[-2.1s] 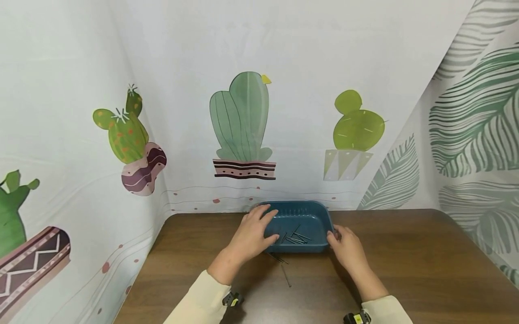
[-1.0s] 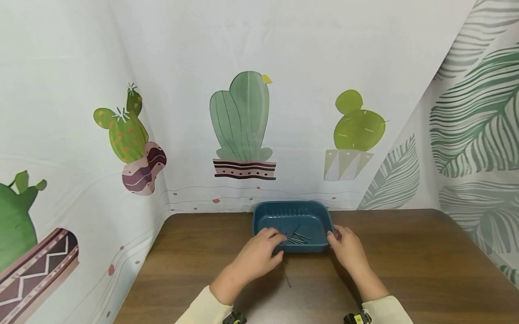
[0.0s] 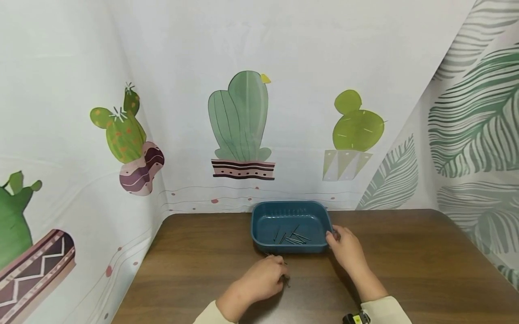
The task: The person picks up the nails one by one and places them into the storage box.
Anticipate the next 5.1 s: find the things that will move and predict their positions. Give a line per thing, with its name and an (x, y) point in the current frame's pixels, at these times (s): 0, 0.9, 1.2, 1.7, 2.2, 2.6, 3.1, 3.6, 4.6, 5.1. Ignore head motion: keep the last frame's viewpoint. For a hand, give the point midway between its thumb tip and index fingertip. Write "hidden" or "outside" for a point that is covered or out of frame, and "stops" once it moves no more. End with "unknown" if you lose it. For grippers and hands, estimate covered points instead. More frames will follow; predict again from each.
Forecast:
thin metal nail: (288, 283) (286, 286) (286, 286) (286, 286) (284, 284) (284, 286) (282, 282) (275, 272) (265, 238) (262, 226)
left hand: (286, 282) (285, 287) (285, 288) (282, 288) (279, 290) (279, 291) (279, 285) (275, 273) (271, 241) (267, 229)

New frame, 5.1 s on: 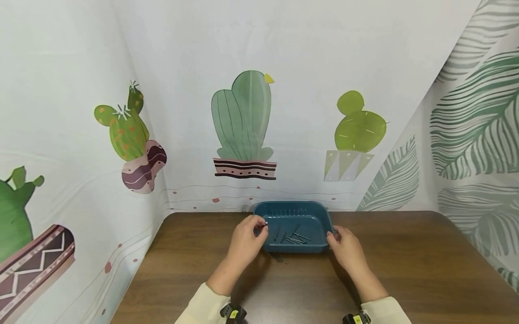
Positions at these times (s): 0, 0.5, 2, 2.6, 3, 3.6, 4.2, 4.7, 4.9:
thin metal nail: (264, 225) (263, 221) (274, 227) stops
left hand: (269, 228) (268, 223) (271, 214) (270, 217) (272, 223) (274, 247) (276, 260) (277, 265) (277, 267)

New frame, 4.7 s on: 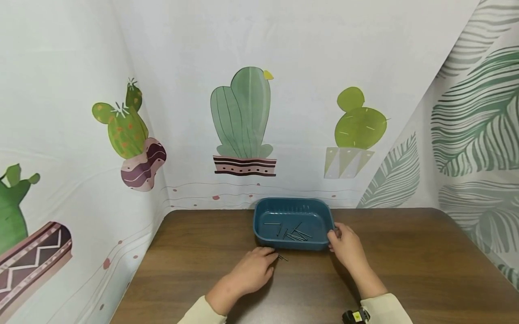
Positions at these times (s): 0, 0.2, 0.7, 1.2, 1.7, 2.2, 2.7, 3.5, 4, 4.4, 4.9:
thin metal nail: (282, 258) (282, 258) (281, 266) (281, 267) (281, 268) (280, 269) (279, 271) (279, 271) (277, 266) (278, 255) (269, 244)
left hand: (277, 262) (277, 265) (276, 272) (275, 270) (274, 272) (274, 274) (274, 274) (273, 274) (275, 268) (274, 262) (271, 248)

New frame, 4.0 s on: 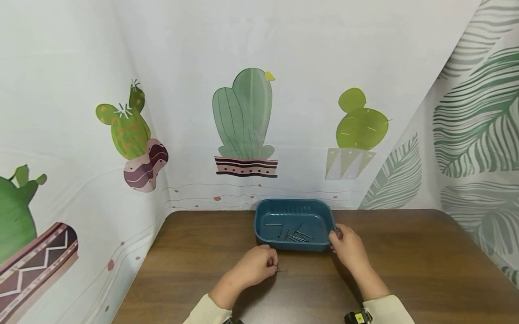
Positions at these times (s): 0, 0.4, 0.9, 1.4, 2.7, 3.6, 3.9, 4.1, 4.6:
thin metal nail: (278, 266) (279, 256) (271, 245) (267, 230) (265, 214) hidden hidden hidden hidden
left hand: (276, 269) (275, 263) (273, 249) (272, 233) (272, 211) (269, 206) (269, 209) (270, 213) (271, 224)

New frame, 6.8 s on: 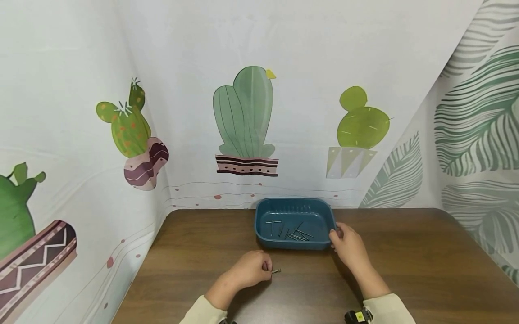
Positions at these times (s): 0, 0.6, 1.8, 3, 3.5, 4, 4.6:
thin metal nail: (275, 271) (275, 270) (271, 267) (268, 235) (264, 219) (264, 214) (263, 209)
left hand: (271, 276) (271, 275) (271, 269) (273, 238) (269, 221) (269, 215) (268, 210)

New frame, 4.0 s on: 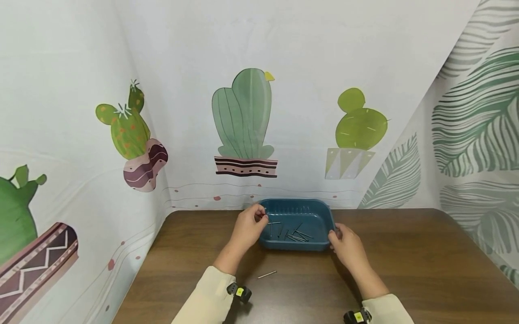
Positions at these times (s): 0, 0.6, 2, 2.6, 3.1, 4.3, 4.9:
left hand: (268, 215) (267, 211) (269, 202) (270, 214) (272, 236) (270, 278) (269, 279)

